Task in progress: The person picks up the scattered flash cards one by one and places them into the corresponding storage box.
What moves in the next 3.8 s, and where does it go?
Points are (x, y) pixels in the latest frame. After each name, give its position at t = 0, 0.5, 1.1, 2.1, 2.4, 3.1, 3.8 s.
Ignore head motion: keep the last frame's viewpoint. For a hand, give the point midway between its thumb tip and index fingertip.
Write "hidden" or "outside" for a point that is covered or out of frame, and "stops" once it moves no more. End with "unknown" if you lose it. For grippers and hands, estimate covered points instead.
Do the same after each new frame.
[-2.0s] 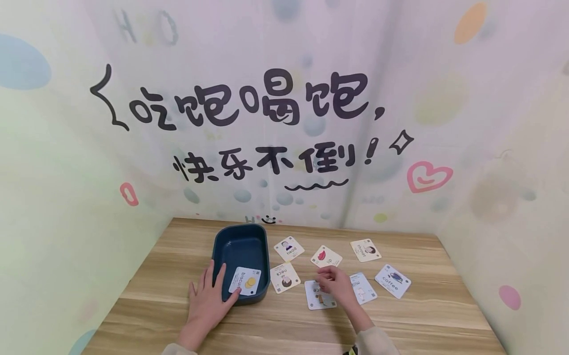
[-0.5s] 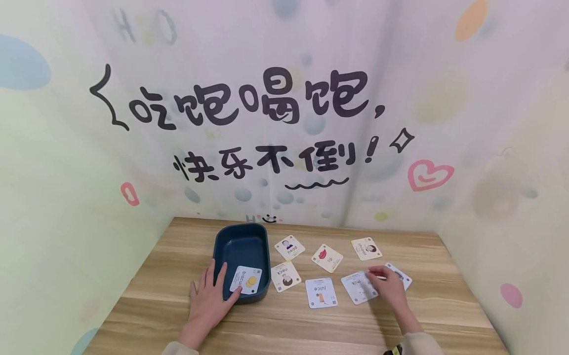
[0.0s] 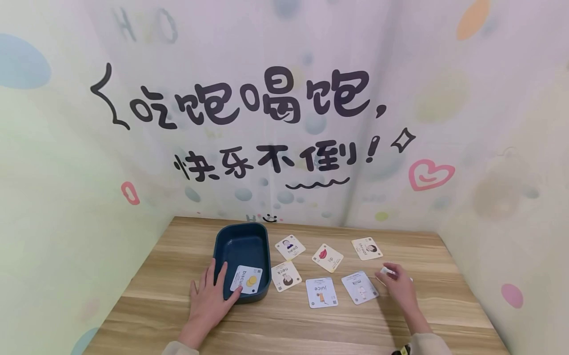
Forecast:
right hand: (379, 269) (392, 271) (399, 281) (398, 283) (397, 282) stops

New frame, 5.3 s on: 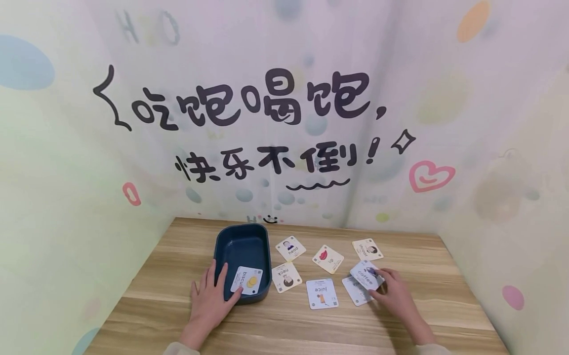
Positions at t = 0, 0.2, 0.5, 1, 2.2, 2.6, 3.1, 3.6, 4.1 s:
light blue coffee flash card: (367, 276) (363, 274) (356, 273) (348, 273) (335, 276) (331, 276) (325, 277) (322, 276) (317, 273)
right hand: (371, 280) (365, 279) (359, 277) (351, 277) (339, 279) (336, 278) (332, 279) (328, 277) (323, 274)

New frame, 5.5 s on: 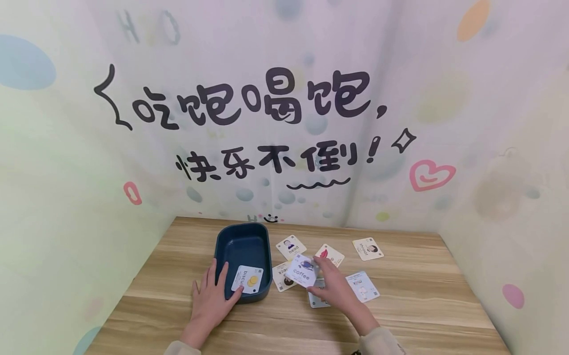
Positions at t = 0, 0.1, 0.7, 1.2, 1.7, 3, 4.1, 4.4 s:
light blue coffee flash card: (303, 271) (301, 271) (291, 271) (279, 273) (268, 274) (258, 275) (249, 279) (249, 279)
right hand: (310, 271) (308, 272) (298, 272) (286, 273) (275, 273) (264, 273) stops

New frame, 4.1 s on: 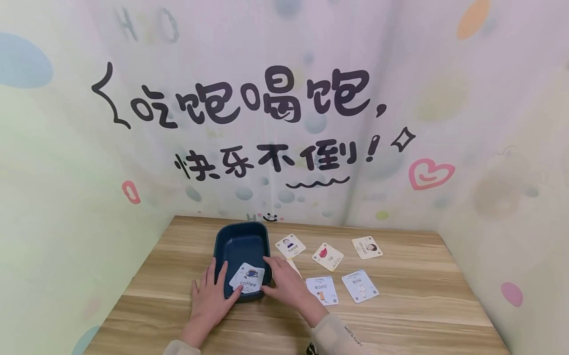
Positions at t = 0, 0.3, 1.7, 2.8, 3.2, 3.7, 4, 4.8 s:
right hand: (262, 271) (264, 272) (290, 277) (319, 278) (333, 278) (346, 279) (351, 281) (358, 285)

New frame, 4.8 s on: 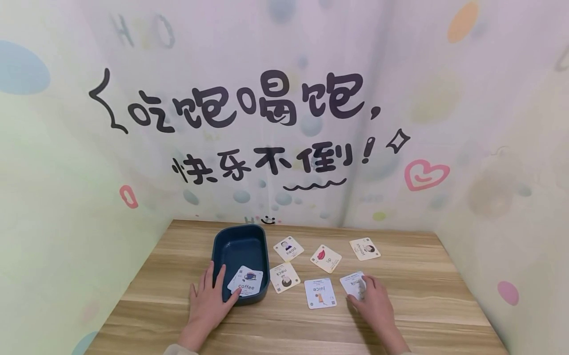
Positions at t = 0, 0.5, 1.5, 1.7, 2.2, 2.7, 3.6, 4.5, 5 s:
light blue milk flash card: (357, 287) (357, 288) (356, 285) (355, 285) (352, 283) (350, 281) (343, 275) (331, 268) (326, 265)
right hand: (356, 286) (359, 290) (361, 289) (360, 288) (358, 286) (355, 283) (349, 278) (337, 271) (331, 269)

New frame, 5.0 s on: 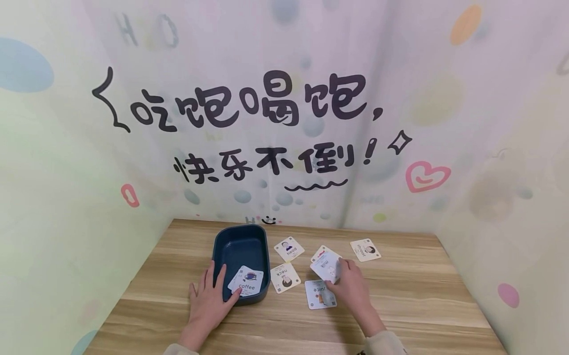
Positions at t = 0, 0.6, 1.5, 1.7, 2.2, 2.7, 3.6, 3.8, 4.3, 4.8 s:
light blue milk flash card: (327, 265) (324, 264) (312, 265) (309, 265) (303, 265) (294, 263) (271, 264) (266, 267) (258, 272) (253, 275)
right hand: (332, 270) (329, 269) (317, 267) (315, 266) (308, 267) (300, 265) (277, 266) (272, 267) (264, 271) (259, 274)

